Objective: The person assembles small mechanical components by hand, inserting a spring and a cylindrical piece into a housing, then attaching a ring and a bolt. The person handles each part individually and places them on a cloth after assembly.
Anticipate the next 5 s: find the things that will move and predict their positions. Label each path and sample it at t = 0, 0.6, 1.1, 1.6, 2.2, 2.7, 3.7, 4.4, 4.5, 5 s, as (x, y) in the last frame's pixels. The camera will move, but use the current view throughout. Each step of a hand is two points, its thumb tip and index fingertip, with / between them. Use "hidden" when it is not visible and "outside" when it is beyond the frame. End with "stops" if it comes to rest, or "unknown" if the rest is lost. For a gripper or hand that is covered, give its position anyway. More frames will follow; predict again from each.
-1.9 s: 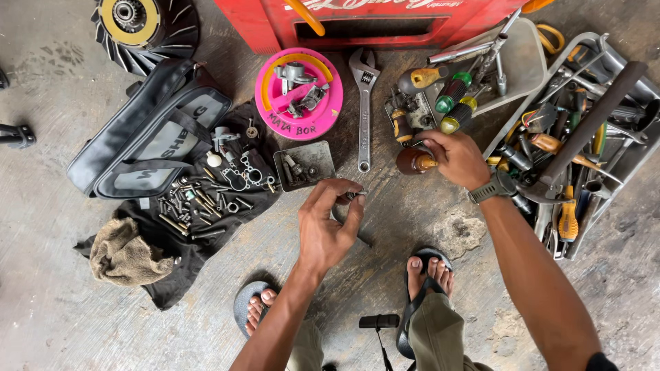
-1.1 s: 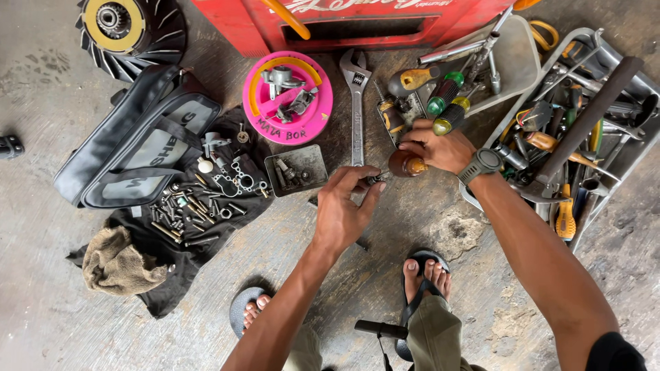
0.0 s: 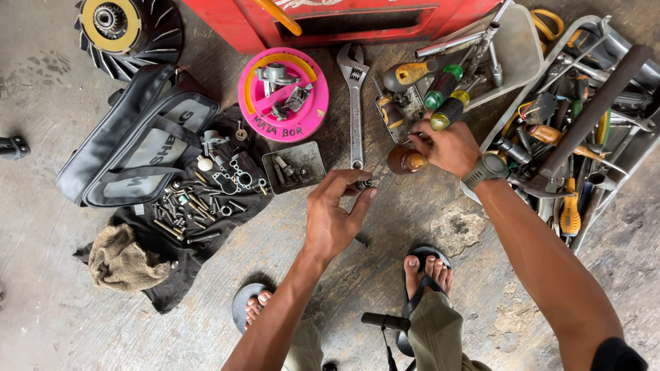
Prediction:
small metal plunger with spring: (365, 184) (364, 217) (337, 245) (330, 243) (286, 259) (244, 278) (246, 278) (213, 294) (213, 288) (229, 269)
metal ring housing with stem: (417, 137) (452, 201) (380, 234) (345, 243) (321, 228) (286, 252) (284, 256) (280, 239) (280, 236) (268, 235)
left hand: (372, 187)/(369, 174) (372, 223)/(368, 207) (349, 248)/(344, 235) (338, 248)/(333, 229) (291, 263)/(288, 244) (251, 277)/(246, 267) (252, 276)/(247, 268) (222, 296)/(216, 288) (223, 290)/(217, 283) (238, 269)/(231, 261)
right hand: (414, 140)/(417, 135) (460, 207)/(451, 194) (378, 241)/(373, 224) (346, 249)/(336, 231) (330, 228)/(325, 215) (291, 252)/(288, 247) (284, 261)/(282, 259) (280, 241)/(278, 233) (280, 240)/(279, 233) (269, 239)/(267, 233)

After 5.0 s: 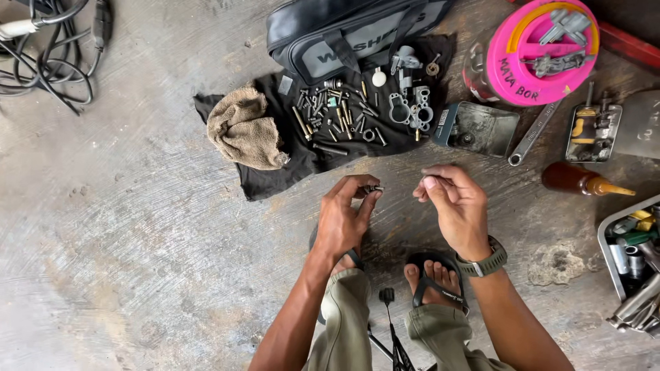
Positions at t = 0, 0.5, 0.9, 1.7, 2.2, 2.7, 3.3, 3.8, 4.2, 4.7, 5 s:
small metal plunger with spring: (371, 189) (332, 186) (349, 191) (354, 187) (362, 187) (368, 191) (371, 190) (378, 189) stops
metal ring housing with stem: (428, 176) (364, 152) (365, 181) (366, 184) (372, 185) (378, 190) (382, 189) stops
left hand: (380, 193)/(377, 182) (341, 187)/(336, 179) (359, 193)/(354, 183) (360, 185)/(358, 175) (363, 187)/(365, 176) (371, 191)/(373, 181) stops
right hand: (429, 180)/(425, 174) (373, 158)/(360, 149) (375, 184)/(361, 176) (375, 184)/(368, 178) (376, 184)/(375, 181) (381, 187)/(389, 197) (385, 180)/(394, 197) (380, 193)/(388, 196) (378, 200)/(388, 193) (394, 214)/(389, 196) (388, 200)/(393, 201)

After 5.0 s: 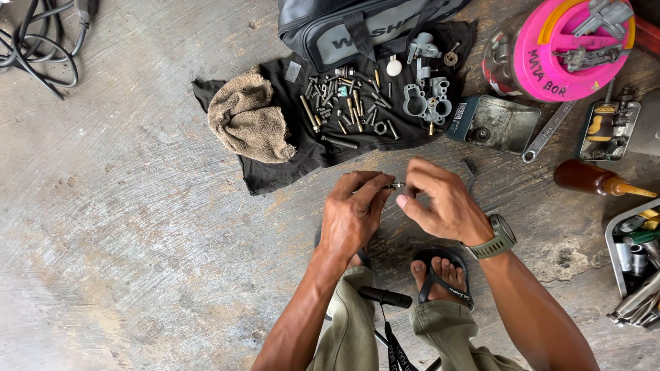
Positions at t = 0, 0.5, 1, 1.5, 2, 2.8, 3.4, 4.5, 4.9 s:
right hand: (402, 198)/(406, 199) (405, 189)/(405, 188) (403, 193)/(406, 185) (407, 187)/(404, 185) (406, 202)/(406, 193) (410, 192)/(407, 186) (413, 186)/(407, 191) (401, 184)/(395, 197) (401, 197)/(397, 184)

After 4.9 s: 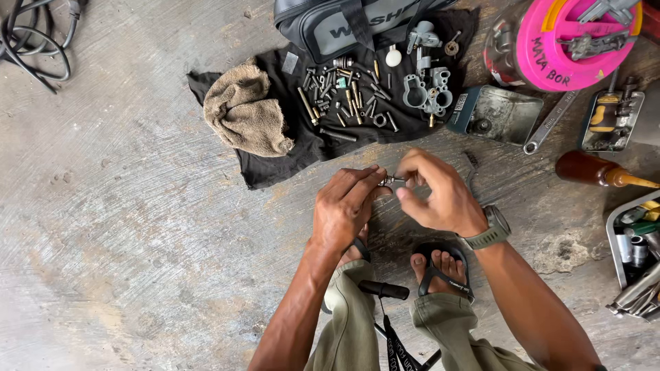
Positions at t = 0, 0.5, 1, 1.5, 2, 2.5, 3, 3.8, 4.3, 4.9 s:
small metal plunger with spring: (384, 181) (384, 181) (375, 179) (351, 180) (324, 169) (340, 170) (350, 173) (355, 176) (363, 177) (364, 178)
metal ring housing with stem: (394, 180) (390, 180) (381, 178) (356, 177) (331, 169) (348, 174) (360, 173) (365, 175) (373, 177) (374, 177)
left hand: (386, 184)/(387, 174) (383, 183)/(386, 172) (376, 180)/(377, 169) (351, 179)/(350, 172) (332, 171)/(322, 160) (347, 181)/(338, 158) (342, 177)/(342, 174) (345, 175)/(347, 175) (354, 177)/(353, 175) (354, 179)/(354, 179)
right hand: (401, 190)/(397, 177) (397, 177)/(395, 185) (392, 179)/(387, 181) (363, 175)/(360, 184) (367, 124)/(364, 120) (355, 187)/(356, 173) (371, 177)/(371, 170) (375, 181)/(376, 173) (384, 179)/(383, 176) (391, 171)/(385, 182)

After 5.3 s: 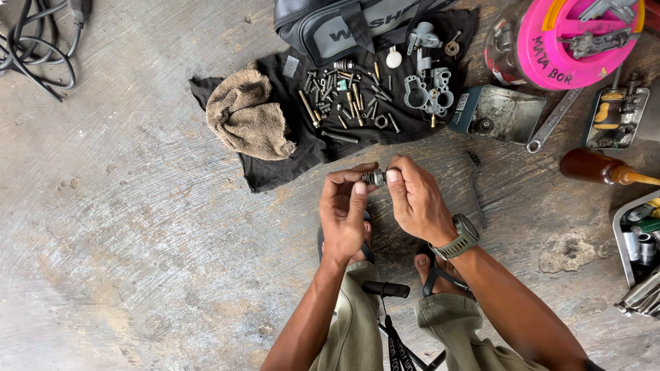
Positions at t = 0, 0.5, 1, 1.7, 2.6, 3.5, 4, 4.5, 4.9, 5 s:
metal ring housing with stem: (379, 177) (378, 180) (374, 179) (377, 181) (377, 181) (378, 183) (380, 180) (390, 179) (399, 171) (402, 163)
left hand: (363, 183)/(361, 178) (379, 191)/(354, 181) (376, 191)/(353, 177) (370, 193)/(356, 177) (372, 191)/(358, 177) (376, 192)/(360, 174) (374, 190)/(360, 174) (385, 195)/(368, 184) (371, 188)/(366, 174) (361, 183)/(356, 170)
right hand: (396, 168)/(391, 182) (392, 171)/(388, 186) (388, 177)/(388, 190) (390, 179)/(391, 188) (393, 180)/(392, 190) (392, 181)/(392, 189) (396, 179)/(394, 184) (388, 188)/(392, 175) (399, 177)/(402, 158) (403, 172)/(407, 152)

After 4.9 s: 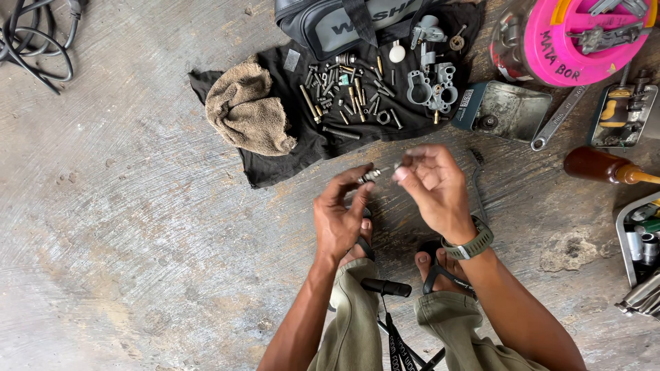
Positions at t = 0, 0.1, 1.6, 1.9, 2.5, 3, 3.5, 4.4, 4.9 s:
small metal plunger with spring: (369, 176) (360, 171) (315, 148) (317, 147) (321, 146) stops
metal ring housing with stem: (400, 167) (403, 159) (405, 156) (409, 153) (412, 155) (407, 173) (405, 172) (417, 177) (421, 184)
long brass-colored bolt: (309, 103) (309, 103) (309, 103) (309, 103) (306, 122) (378, 171) (395, 172) (407, 177) (413, 184)
left hand: (371, 184)/(367, 170) (362, 179)/(357, 166) (317, 153)/(310, 146) (317, 134)/(318, 122) (314, 137)/(311, 125) (349, 175)/(356, 167) (384, 178)/(381, 162) (405, 182)/(405, 166) (408, 188)/(407, 177)
right hand: (400, 173)/(404, 154) (405, 168)/(409, 148) (406, 163)/(401, 143) (409, 163)/(410, 146) (412, 167)/(415, 146) (406, 183)/(405, 162) (406, 182)/(412, 163) (422, 186)/(424, 168) (418, 195)/(423, 176)

